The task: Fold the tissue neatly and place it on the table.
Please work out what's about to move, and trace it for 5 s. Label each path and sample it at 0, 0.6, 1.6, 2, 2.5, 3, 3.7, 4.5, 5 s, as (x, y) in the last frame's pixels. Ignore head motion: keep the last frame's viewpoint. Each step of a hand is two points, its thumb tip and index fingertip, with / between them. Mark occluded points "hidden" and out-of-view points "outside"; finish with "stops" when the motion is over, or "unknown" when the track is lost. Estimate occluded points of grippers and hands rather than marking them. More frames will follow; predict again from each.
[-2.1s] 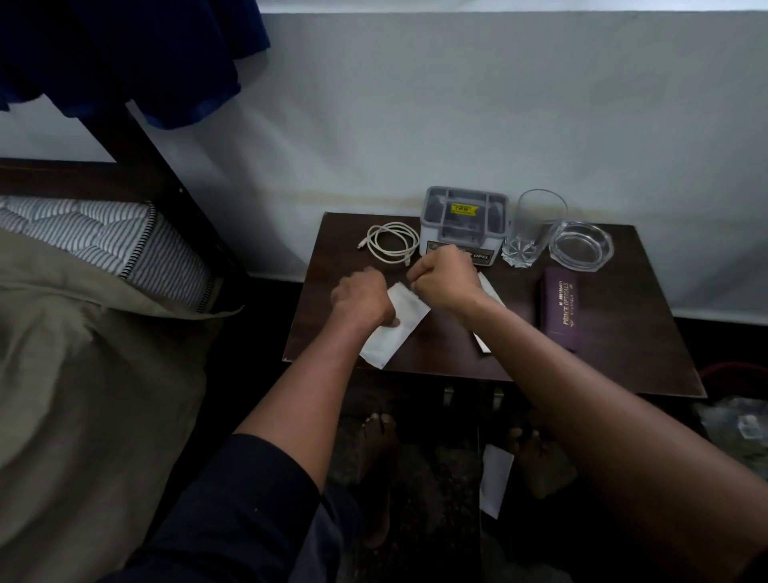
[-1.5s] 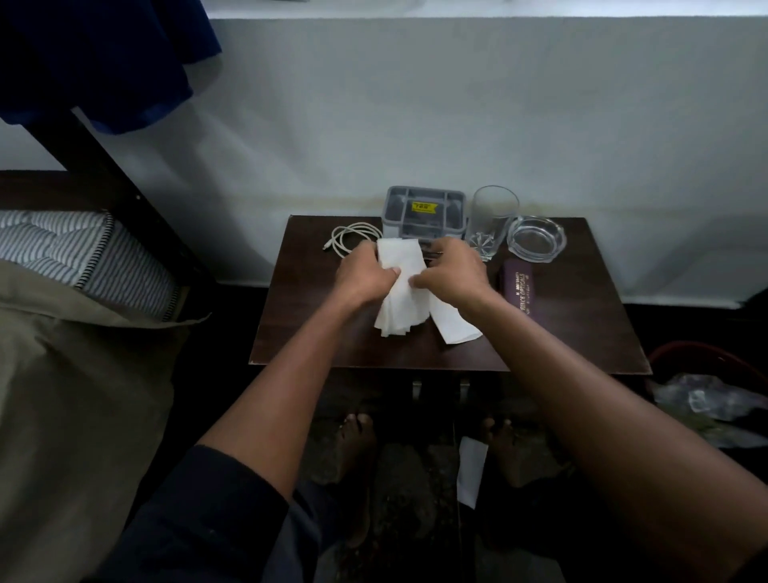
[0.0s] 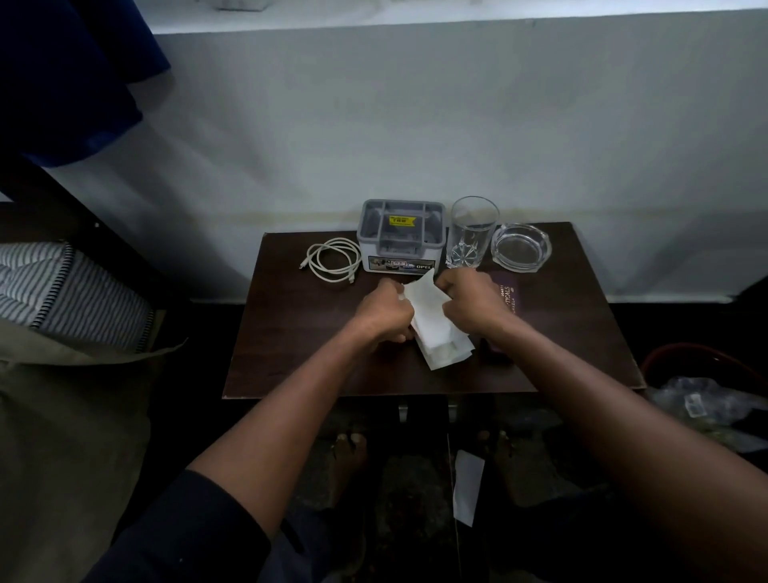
stack of white tissues: (448, 352) (448, 352) (448, 352) (448, 352) (448, 352) (448, 352) (448, 352) (448, 352) (432, 328)
white folded tissue: (468, 487) (468, 487) (468, 487) (468, 487) (472, 482) (465, 482) (461, 416) (429, 315) hidden
left hand: (405, 303)/(401, 291) (422, 307)/(418, 302) (458, 366)/(454, 363) (463, 471)/(469, 467) (459, 473)/(454, 460) (467, 473)/(452, 463) (453, 416)/(442, 407) (417, 324)/(387, 295) (417, 312)/(410, 307)
right hand: (460, 308)/(442, 302) (430, 305)/(436, 297) (464, 371)/(459, 363) (486, 468)/(476, 463) (476, 482)/(494, 474) (482, 476)/(485, 474) (483, 424)/(476, 422) (456, 308)/(449, 306) (419, 317)/(435, 303)

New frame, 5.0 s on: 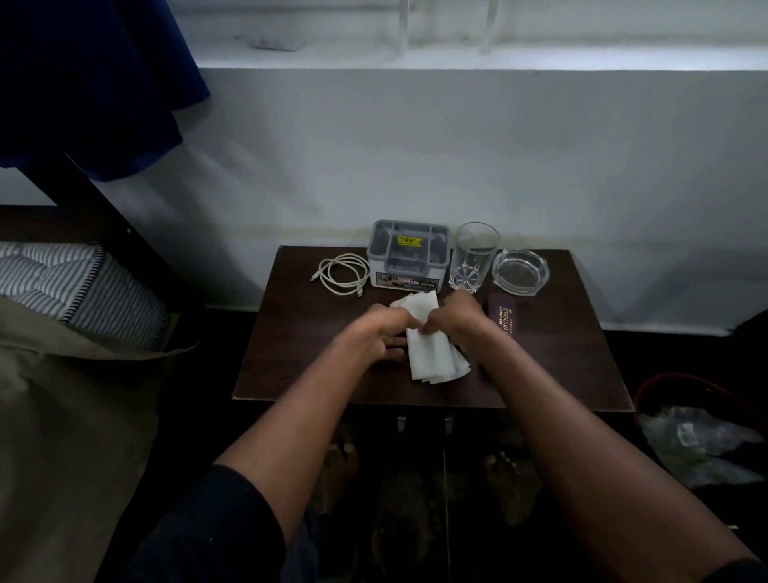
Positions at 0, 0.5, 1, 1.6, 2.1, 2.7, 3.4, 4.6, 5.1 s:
stack of white tissues: (432, 343) (394, 278) (371, 198) (380, 202) (371, 199) (377, 201) (367, 204) (381, 223) (422, 230)
left hand: (419, 327)/(413, 323) (388, 268)/(380, 267) (368, 211)/(356, 207) (376, 222)/(376, 207) (380, 234)/(382, 208) (381, 256)/(376, 211) (374, 248)/(365, 213) (377, 249)/(371, 221) (412, 233)/(419, 217)
right hand: (421, 333)/(436, 320) (391, 277)/(409, 260) (394, 224)/(391, 226) (391, 241)/(370, 216) (382, 237)/(365, 216) (397, 253)/(389, 212) (386, 241)/(374, 215) (386, 243)/(381, 223) (437, 235)/(428, 218)

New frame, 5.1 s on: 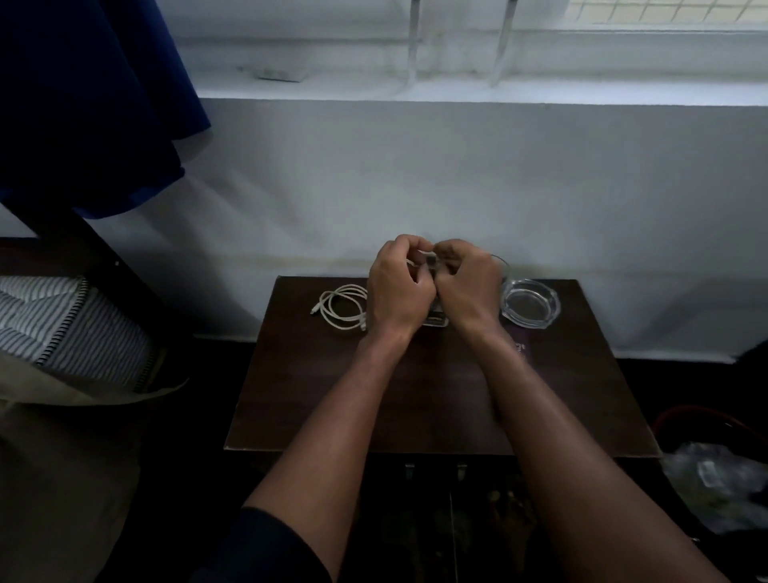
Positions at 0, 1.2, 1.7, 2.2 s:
stack of white tissues: (428, 262) (397, 258) stops
clear drinking glass: (500, 270) (595, 258) (576, 268) (574, 270)
left hand: (420, 267)/(427, 250) (513, 289)/(517, 252) (504, 298)/(507, 256) (507, 294)/(514, 248)
right hand: (445, 268)/(435, 250) (538, 276)/(573, 252) (525, 281)/(556, 257) (517, 283)/(567, 246)

